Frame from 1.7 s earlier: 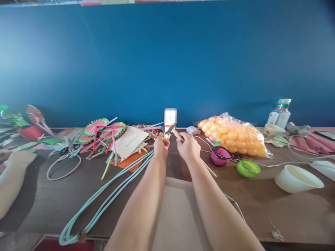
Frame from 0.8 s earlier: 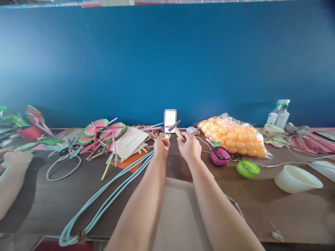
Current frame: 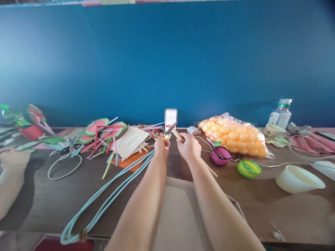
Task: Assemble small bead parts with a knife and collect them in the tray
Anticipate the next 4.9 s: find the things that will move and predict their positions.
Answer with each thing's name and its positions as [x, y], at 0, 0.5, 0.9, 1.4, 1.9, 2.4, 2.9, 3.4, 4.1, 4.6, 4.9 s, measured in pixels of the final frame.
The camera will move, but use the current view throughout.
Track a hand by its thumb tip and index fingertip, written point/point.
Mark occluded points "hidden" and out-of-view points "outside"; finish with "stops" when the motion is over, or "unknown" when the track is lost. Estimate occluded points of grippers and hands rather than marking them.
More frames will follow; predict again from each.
small hammer with wooden handle: [178, 135] [179, 137] [178, 137] [179, 137] [178, 137] [182, 150] [193, 162] stops
small yellow bead part with metal fitting: [166, 137] [167, 137] [165, 138] [166, 137] [166, 137] [165, 136] [172, 135] [176, 135] [177, 134] stops
left hand: [162, 133]/[163, 135] [164, 133]/[164, 134] [163, 134]/[163, 135] [162, 134]/[163, 135] [162, 133]/[163, 135] [162, 133]/[163, 134] [169, 131]/[171, 132] [174, 130]/[176, 133] [175, 130]/[177, 130] [175, 129]/[176, 126] [181, 134]/[177, 125]
right hand: [180, 140]/[179, 136] [179, 140]/[178, 136] [179, 140]/[178, 136] [180, 141]/[178, 138] [179, 141]/[178, 139] [184, 153]/[183, 152] [180, 136]/[178, 136] [179, 134]/[178, 133] [182, 131]/[177, 133] [179, 135]/[179, 129] [180, 135]/[179, 128]

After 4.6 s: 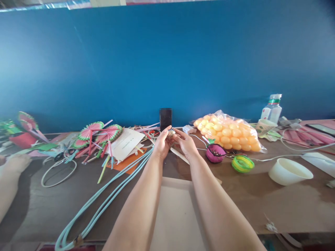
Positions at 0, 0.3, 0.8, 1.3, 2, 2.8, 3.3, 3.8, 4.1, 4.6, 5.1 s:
small yellow bead part with metal fitting: [172, 132] [170, 132] [168, 132] [165, 131] [166, 132] stops
left hand: [168, 129]/[170, 126] [175, 133]/[171, 126] [172, 131]/[167, 127] [160, 130]/[168, 128] [162, 130]/[166, 132] stops

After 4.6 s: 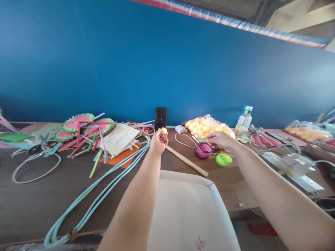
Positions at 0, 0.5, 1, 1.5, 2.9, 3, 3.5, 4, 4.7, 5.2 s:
small yellow bead part with metal fitting: [164, 130] [162, 131] [161, 132] [165, 132] [168, 132] [168, 132] [169, 132] stops
left hand: [161, 129]/[164, 131] [158, 129]/[162, 131] [157, 131]/[161, 133] [161, 130]/[165, 133] [169, 129]/[168, 133] [169, 129]/[168, 133] [169, 129]/[169, 132] [172, 130]/[171, 131] stops
right hand: [205, 141]/[206, 140] [174, 127]/[176, 126] [171, 134]/[173, 134] [172, 130]/[174, 133] [171, 134]/[172, 133] [171, 133]/[173, 134] [173, 132]/[174, 133] stops

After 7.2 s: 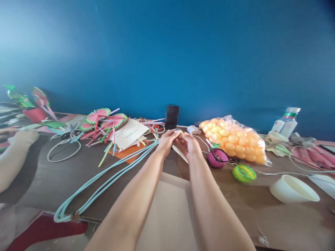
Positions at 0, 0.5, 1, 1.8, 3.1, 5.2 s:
small hammer with wooden handle: [183, 157] [183, 157] [183, 157] [182, 132] stops
small yellow bead part with metal fitting: [179, 132] [177, 132] [169, 130] [166, 131] [168, 130] hidden
left hand: [181, 131]/[181, 132] [180, 131]/[181, 131] [167, 127]/[168, 129] [163, 128]/[164, 129] [166, 127]/[166, 128] unknown
right hand: [180, 133]/[184, 135] [180, 131]/[184, 135] [175, 141]/[180, 140] [183, 136]/[183, 131] [182, 135]/[182, 130] [180, 137]/[181, 132]

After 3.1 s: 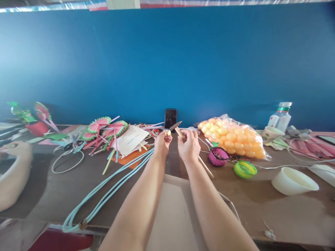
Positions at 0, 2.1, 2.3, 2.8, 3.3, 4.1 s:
small hammer with wooden handle: [180, 134] [179, 134] [179, 135] [179, 136] [179, 143] [179, 150]
right hand: [182, 137]/[181, 132] [180, 139]/[180, 134] [180, 139]/[180, 134] [180, 139]/[179, 135] [180, 145]/[179, 142] [181, 152]/[180, 149]

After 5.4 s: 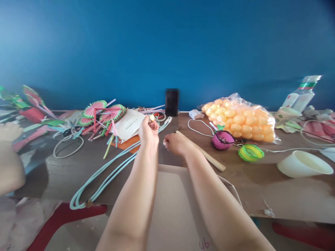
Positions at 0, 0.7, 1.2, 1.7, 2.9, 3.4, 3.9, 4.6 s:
small hammer with wooden handle: [203, 153] [203, 153] [203, 153] [203, 153] [190, 142] [190, 127] [197, 140] [197, 140]
small yellow bead part with metal fitting: [152, 118] [134, 114] [120, 109] hidden [165, 118] [166, 118] [176, 117] [176, 118]
left hand: [147, 115]/[149, 117] [126, 111]/[131, 114] [108, 108]/[117, 110] unknown
right hand: [168, 145]/[165, 148] [170, 133]/[168, 136] [157, 143]/[153, 145] [155, 156]/[153, 152] [184, 140]/[186, 139] [192, 130]/[191, 124] [196, 115]/[192, 111] [252, 180]/[252, 173]

